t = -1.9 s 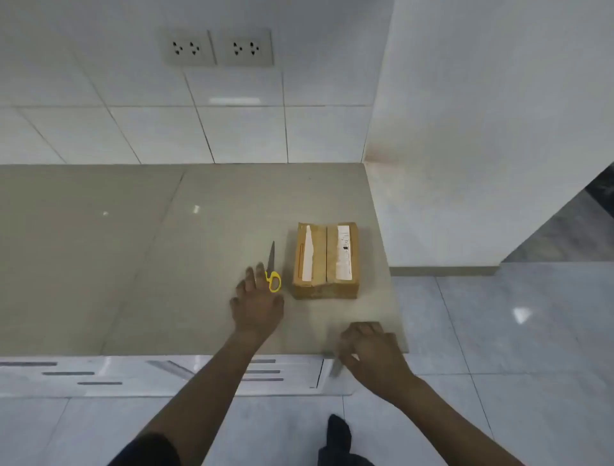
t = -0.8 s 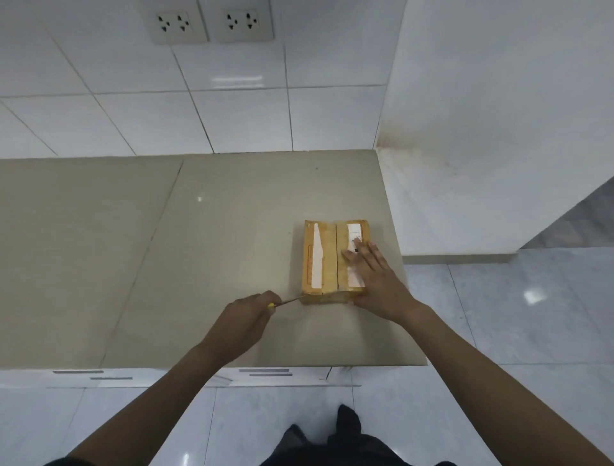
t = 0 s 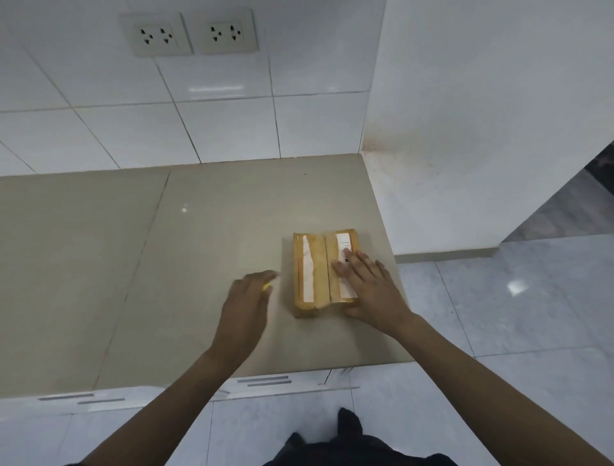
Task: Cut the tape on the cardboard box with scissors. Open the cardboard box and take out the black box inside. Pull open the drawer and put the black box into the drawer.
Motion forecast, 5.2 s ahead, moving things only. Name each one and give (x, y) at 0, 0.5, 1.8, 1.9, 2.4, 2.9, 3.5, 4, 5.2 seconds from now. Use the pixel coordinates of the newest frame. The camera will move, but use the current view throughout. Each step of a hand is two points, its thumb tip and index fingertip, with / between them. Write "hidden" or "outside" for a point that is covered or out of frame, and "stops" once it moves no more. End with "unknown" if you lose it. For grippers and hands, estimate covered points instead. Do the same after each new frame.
yellow-handled scissors: (268, 285) (269, 290) (245, 311) stops
brown cardboard box: (325, 272) (321, 273) (321, 284) (320, 284) (310, 280) (309, 281) (309, 277) (312, 266) (315, 267)
small black box: hidden hidden hidden hidden hidden hidden (301, 300) (301, 300) (251, 342)
left hand: (264, 290)/(272, 277) (270, 297)/(268, 276) (322, 295)/(289, 260) (315, 290)/(289, 260) (251, 279)/(259, 292) (264, 285)/(274, 271) (290, 321)/(277, 265) (294, 306)/(273, 256) (213, 402)/(235, 400)
right hand: (337, 308)/(336, 262) (321, 309)/(320, 302) (361, 316)/(368, 300) (357, 306)/(363, 291) (356, 287)/(366, 261) (334, 275)/(330, 280) (339, 266)/(329, 234) (309, 281)/(319, 268) (262, 353)/(273, 332)

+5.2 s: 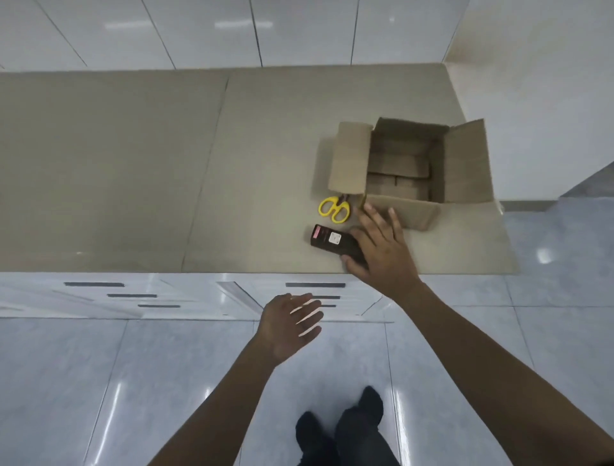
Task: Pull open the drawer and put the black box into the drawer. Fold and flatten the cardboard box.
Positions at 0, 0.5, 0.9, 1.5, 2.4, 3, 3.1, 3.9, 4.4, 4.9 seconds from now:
yellow-handled scissors: (337, 206) (337, 206) (337, 206) (337, 206) (337, 206) (346, 200) (350, 201) (348, 183) (345, 129) (381, 132)
brown cardboard box: (406, 171) (406, 171) (406, 171) (406, 171) (406, 171) (409, 159) (406, 153) (415, 169) (408, 166) (409, 164)
small black box: (338, 241) (340, 240) (339, 241) (344, 307) hidden hidden hidden hidden hidden hidden
white drawer: (315, 285) (317, 285) (315, 308) (310, 321) (315, 284) (330, 281) stops
left hand: (294, 297)/(312, 298) (291, 279)/(315, 281) (285, 323)/(316, 328) (281, 353)/(311, 353) (293, 279)/(319, 278) (350, 206)/(338, 193) (358, 211)/(334, 185) (330, 198)/(331, 188) (315, 143)/(349, 118) (351, 142)/(377, 125)
right hand: (347, 253)/(357, 235) (351, 250)/(356, 229) (354, 253)/(358, 235) (356, 318)/(353, 294) (391, 276)/(395, 259) (434, 213)/(429, 184) (432, 198)/(429, 171) (471, 124)/(450, 129) (430, 167)/(435, 109) (429, 162)/(435, 107)

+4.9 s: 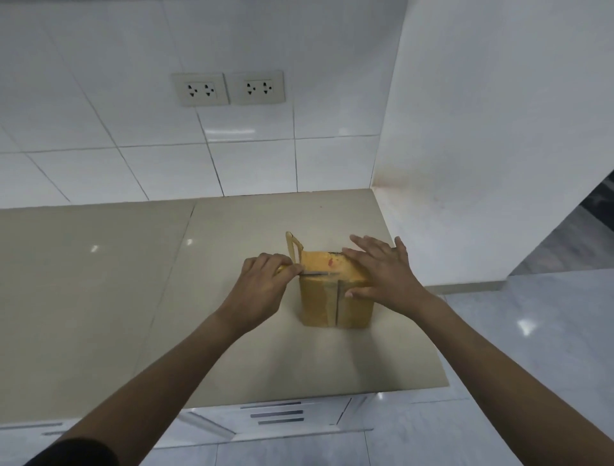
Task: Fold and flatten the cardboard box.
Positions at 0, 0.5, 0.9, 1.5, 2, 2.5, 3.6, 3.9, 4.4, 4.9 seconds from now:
yellow-handled scissors: (299, 273) (267, 321) (262, 341) stops
brown cardboard box: (336, 287) (336, 282) (338, 287) (342, 279) (323, 282) (330, 285) (310, 281) (314, 278) (323, 281) (327, 294)
strip of clear tape: (334, 302) (334, 302) (332, 302) (331, 345) (447, 333) (441, 348) hidden hidden hidden hidden
left hand: (277, 280)/(297, 266) (247, 345)/(257, 326) (333, 262)/(348, 244) (344, 269)/(347, 239) (322, 276)/(320, 243) (332, 283)/(326, 249) (310, 303)/(270, 282) (327, 300)/(251, 268) (323, 302)/(258, 261) (282, 337)/(289, 281)
right hand: (343, 293)/(343, 248) (344, 284)/(342, 270) (344, 287)/(347, 292) (351, 339)/(345, 337) (444, 340)/(455, 327) (420, 343)/(472, 339) (307, 306)/(354, 266) (316, 299)/(369, 258) (337, 312)/(383, 264) (387, 296)/(405, 259)

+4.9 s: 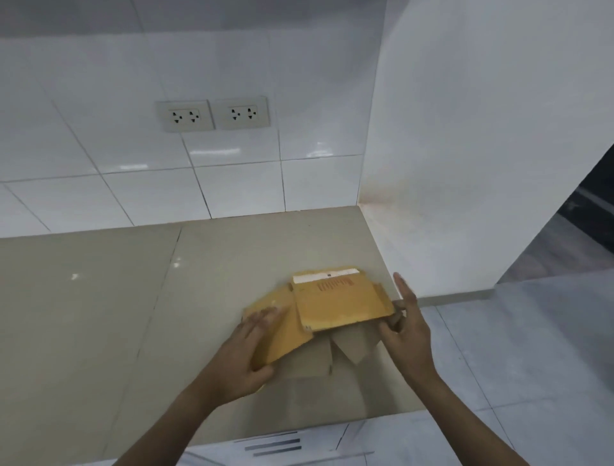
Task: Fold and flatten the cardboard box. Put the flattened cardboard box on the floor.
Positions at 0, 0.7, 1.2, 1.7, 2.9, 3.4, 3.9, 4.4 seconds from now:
brown cardboard box: (319, 317) (302, 342) (305, 340) (303, 338) (407, 341) (532, 349) (523, 312) (499, 286)
left hand: (274, 366)/(280, 307) (313, 360)/(293, 312) (318, 366)/(299, 315) (314, 366)/(297, 313) (351, 299)/(336, 290) (465, 307)/(446, 297) (471, 281)/(460, 277) (468, 266)/(455, 264)
right hand: (379, 317)/(395, 278) (321, 349)/(325, 315) (313, 353)/(320, 315) (318, 343)/(320, 309) (473, 334)/(491, 313) (606, 341)/outside (580, 303)/(588, 288) (532, 275)/(529, 267)

